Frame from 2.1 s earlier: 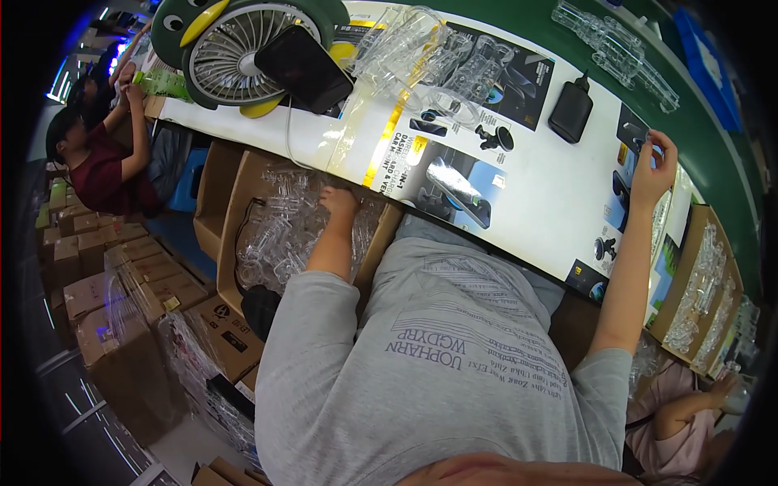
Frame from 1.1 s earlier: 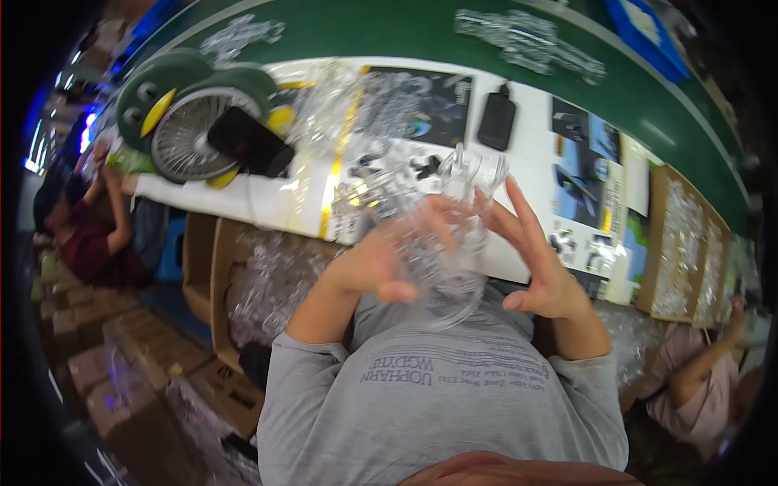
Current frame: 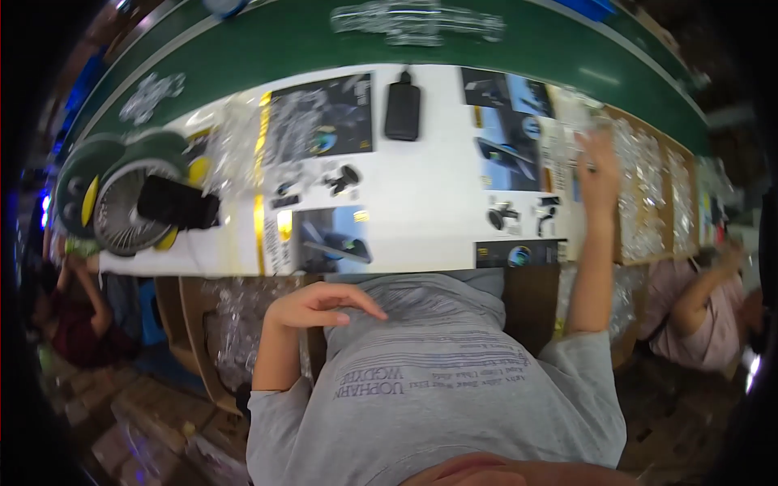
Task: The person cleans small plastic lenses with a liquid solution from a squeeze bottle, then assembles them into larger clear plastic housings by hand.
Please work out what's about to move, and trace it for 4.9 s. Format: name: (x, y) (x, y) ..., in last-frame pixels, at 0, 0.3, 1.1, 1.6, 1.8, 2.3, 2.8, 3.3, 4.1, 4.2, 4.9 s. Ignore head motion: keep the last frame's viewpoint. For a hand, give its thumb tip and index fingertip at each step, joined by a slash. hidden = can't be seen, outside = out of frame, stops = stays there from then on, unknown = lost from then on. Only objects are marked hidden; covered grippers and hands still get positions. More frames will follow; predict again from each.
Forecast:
clear plastic housing: hidden hidden (284, 351) (253, 351) (280, 312) (402, 214) (465, 183) (553, 141) (501, 110) (511, 101) (525, 104)
left hand: (350, 322)/(374, 308) (261, 319)/(271, 322) (289, 342)/(277, 328) (245, 351)/(249, 330) (269, 328)/(260, 288) (385, 250)/(360, 207) (414, 279)/(394, 201) (426, 276)/(434, 211) (401, 277)/(416, 231) (403, 279)/(418, 233) (276, 243)/(285, 236)
right hand: (584, 154)/(579, 135) (603, 152)/(599, 126) (560, 174)/(562, 158) (507, 196)/(504, 179) (431, 262)/(419, 230) (397, 249)/(418, 177) (497, 227)/(446, 161) (520, 169)/(543, 137) (510, 133)/(511, 96) (518, 117)/(518, 85) (520, 137)/(519, 116)

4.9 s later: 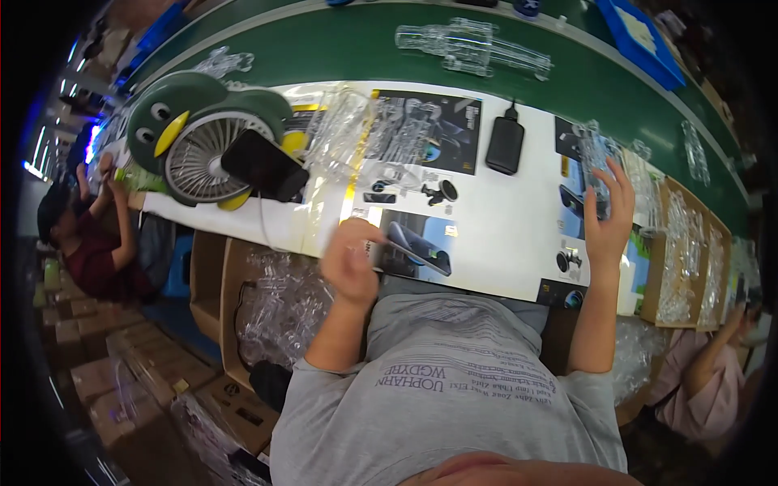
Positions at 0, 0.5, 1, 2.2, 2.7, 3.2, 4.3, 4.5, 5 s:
left hand: (365, 236)/(376, 232) (275, 181)/(259, 180) (274, 176)/(259, 172) (271, 182)/(253, 175) (275, 180)/(255, 173) (278, 180)/(257, 171) (255, 191)/(254, 185) (260, 193)/(257, 184) (275, 184)/(262, 177)
right hand: (594, 190)/(598, 172) (577, 201)/(577, 191) (576, 202)/(575, 194) (572, 203)/(570, 195) (572, 202)/(570, 194) (573, 202)/(571, 194) (575, 199)/(573, 190) stops

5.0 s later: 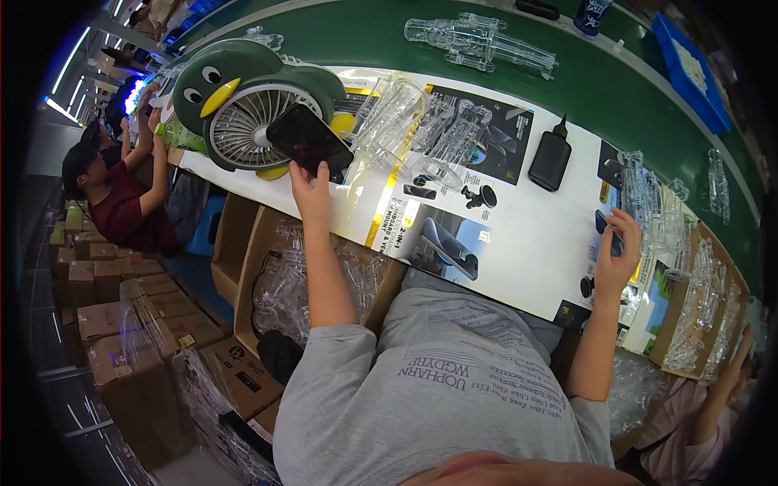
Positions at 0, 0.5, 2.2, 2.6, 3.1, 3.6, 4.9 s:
left hand: (320, 161)/(308, 152) (332, 155)/(301, 149) (319, 157)/(308, 153) (323, 161)/(313, 155) (326, 166)/(314, 155) (330, 166)/(312, 154) (300, 168)/(299, 156)

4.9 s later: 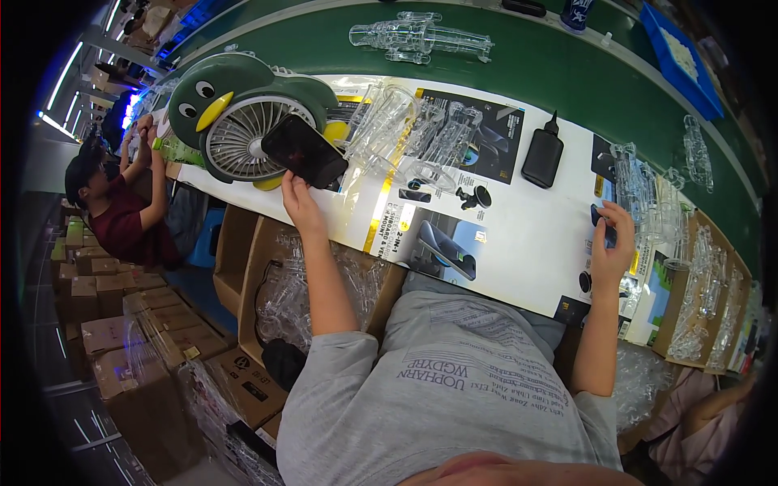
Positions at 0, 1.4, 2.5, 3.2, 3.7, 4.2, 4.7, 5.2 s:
black squeeze bottle: (542, 157) (542, 157) (542, 157) (568, 155) (629, 170) (641, 177) (649, 187) (632, 190)
clear round-rimmed plastic tube: (451, 137) (451, 137) (451, 137) (451, 137) (451, 137) (464, 142) (536, 160) (512, 132)
left hand: (296, 177)/(295, 165) (296, 168)/(291, 161) (517, 120)/(520, 108) (454, 104)/(470, 93) (460, 142)/(489, 130) (455, 149)/(478, 141) (520, 176)/(537, 146) (522, 151)/(512, 115)
right hand: (604, 222)/(603, 211) (605, 222)/(604, 211) (573, 189)/(562, 166) (571, 168)/(575, 137) (603, 166)/(638, 148) (649, 177)/(646, 150) (651, 183)/(649, 161) (636, 185)/(630, 163)

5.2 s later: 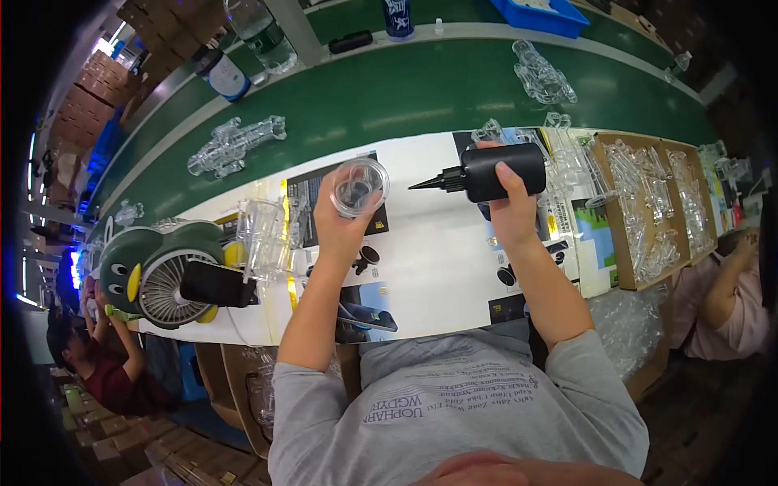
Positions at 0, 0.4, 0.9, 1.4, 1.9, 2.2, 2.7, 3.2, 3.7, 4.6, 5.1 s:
black squeeze bottle: (498, 173) (481, 187) (480, 188) (481, 186) (484, 182) stops
clear round-rimmed plastic tube: (359, 188) (366, 194) (369, 195) (369, 196) (370, 197) (370, 197) (371, 200) (375, 201) (374, 195) (374, 200) (372, 210)
left hand: (380, 197)/(355, 170) (385, 203)/(362, 173) (384, 204)/(365, 173) (382, 204)/(364, 173) (384, 203)/(365, 174) (383, 202)/(365, 174) (383, 203)/(367, 174) (385, 210)/(369, 180) (383, 210)/(363, 177) (364, 201)/(364, 180) (359, 204)/(364, 184)
right hand: (500, 165)/(488, 144) (480, 183)/(468, 158) (477, 185)/(466, 158) (480, 183)/(467, 157) (483, 178)/(471, 155) (486, 175)/(474, 153) stops

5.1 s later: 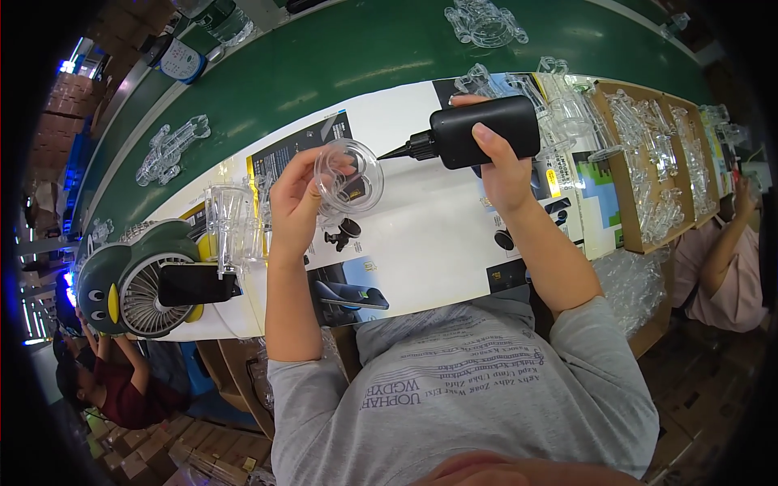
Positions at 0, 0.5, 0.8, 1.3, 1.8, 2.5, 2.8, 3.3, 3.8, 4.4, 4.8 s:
black squeeze bottle: (480, 132) (480, 134) (480, 135) (480, 139) (479, 142) (476, 148) (473, 150) (472, 151) (466, 116) (400, 117) (398, 118)
clear round-rimmed plastic tube: (345, 179) (345, 190) (347, 198) (351, 208) (352, 213) (362, 224) (366, 226) (370, 227) (355, 210) (360, 201) (359, 195)
left hand: (328, 174)/(334, 150) (329, 178)/(342, 160) (334, 185)/(348, 169) (336, 192)/(353, 176) (344, 194)/(362, 183) (360, 204)/(375, 199) (366, 207)/(378, 203) (368, 208)/(379, 204) (338, 215)/(339, 168) (343, 214)/(338, 164) (341, 216)/(325, 160)
right hand: (475, 130)/(464, 101) (475, 135)/(458, 103) (475, 138)/(456, 104) (475, 142)/(455, 107) (474, 145)/(452, 111) (471, 155)/(449, 116) (468, 159)/(444, 121) (470, 156)/(442, 120) (449, 125)/(459, 83) (433, 150)/(399, 111) (387, 206)/(365, 168)

